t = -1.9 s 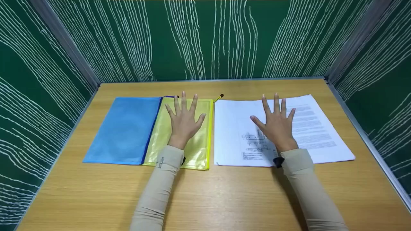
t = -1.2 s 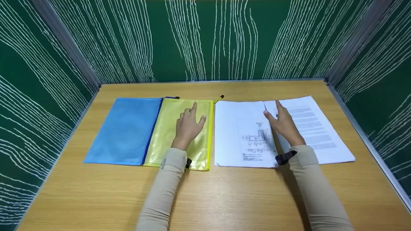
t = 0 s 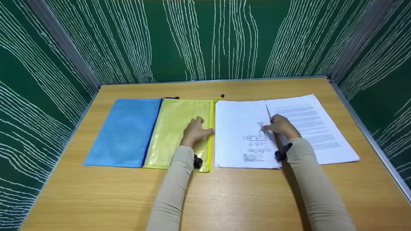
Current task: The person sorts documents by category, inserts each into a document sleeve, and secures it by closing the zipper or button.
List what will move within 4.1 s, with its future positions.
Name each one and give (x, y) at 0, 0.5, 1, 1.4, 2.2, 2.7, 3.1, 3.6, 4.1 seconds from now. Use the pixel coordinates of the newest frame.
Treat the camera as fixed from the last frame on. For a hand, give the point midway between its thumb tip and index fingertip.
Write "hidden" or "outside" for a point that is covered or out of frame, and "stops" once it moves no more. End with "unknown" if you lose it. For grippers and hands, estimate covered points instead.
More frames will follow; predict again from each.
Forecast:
left hand: (217, 124) (218, 125) (215, 124) (217, 123) (212, 120) stops

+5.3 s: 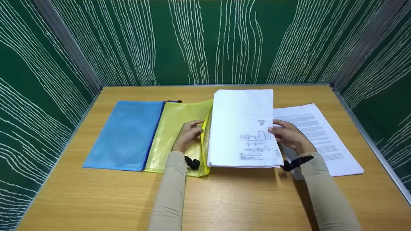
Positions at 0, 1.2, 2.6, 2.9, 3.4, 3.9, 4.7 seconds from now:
paper stack with technical drawing: (244, 129) (240, 135) (239, 136) (237, 136) (234, 137) (232, 137) (226, 138)
left hand: (213, 124) (212, 124) (220, 128) stops
right hand: (275, 125) (271, 128) (270, 128) (268, 129) (265, 130) (263, 130) (258, 130)

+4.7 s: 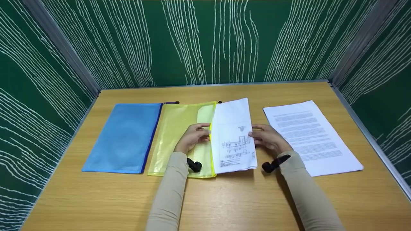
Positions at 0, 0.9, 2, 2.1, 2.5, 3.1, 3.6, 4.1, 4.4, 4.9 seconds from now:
paper stack with technical drawing: (225, 137) (219, 137) (214, 137) (214, 137) (211, 138) (210, 138) (210, 138) (207, 138) (205, 138) (202, 138)
right hand: (256, 129) (250, 130) (245, 130) (245, 130) (242, 130) (242, 130) (243, 131) (241, 130) (239, 130) (237, 130)

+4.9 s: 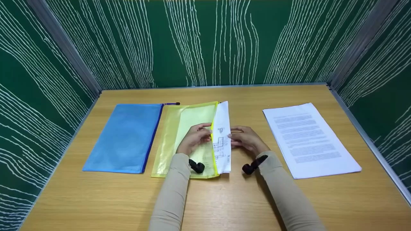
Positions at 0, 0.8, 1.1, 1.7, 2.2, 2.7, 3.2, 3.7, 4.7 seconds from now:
paper stack with technical drawing: (202, 139) (199, 139) (198, 139) (196, 139) (194, 140) (191, 140) stops
right hand: (237, 131) (234, 131) (233, 130) (231, 131) (228, 132) (225, 132) (223, 132) (223, 134) (235, 131)

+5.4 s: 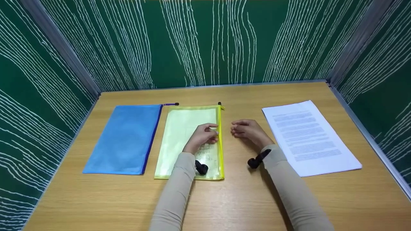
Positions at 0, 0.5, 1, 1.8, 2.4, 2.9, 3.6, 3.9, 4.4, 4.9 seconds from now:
left hand: (227, 128) (223, 120) stops
right hand: (241, 124) (243, 115) (241, 108) (233, 105) (230, 105) (231, 106) (240, 107) (242, 107) (242, 109) (243, 114)

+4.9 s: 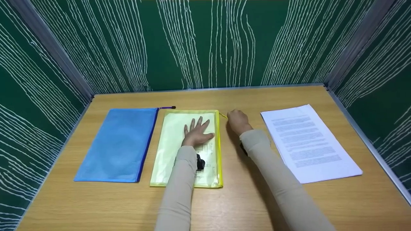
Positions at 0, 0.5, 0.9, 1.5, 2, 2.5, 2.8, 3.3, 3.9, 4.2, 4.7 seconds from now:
right hand: (242, 118) (241, 118) (241, 119) (242, 120) (243, 122) (242, 126) stops

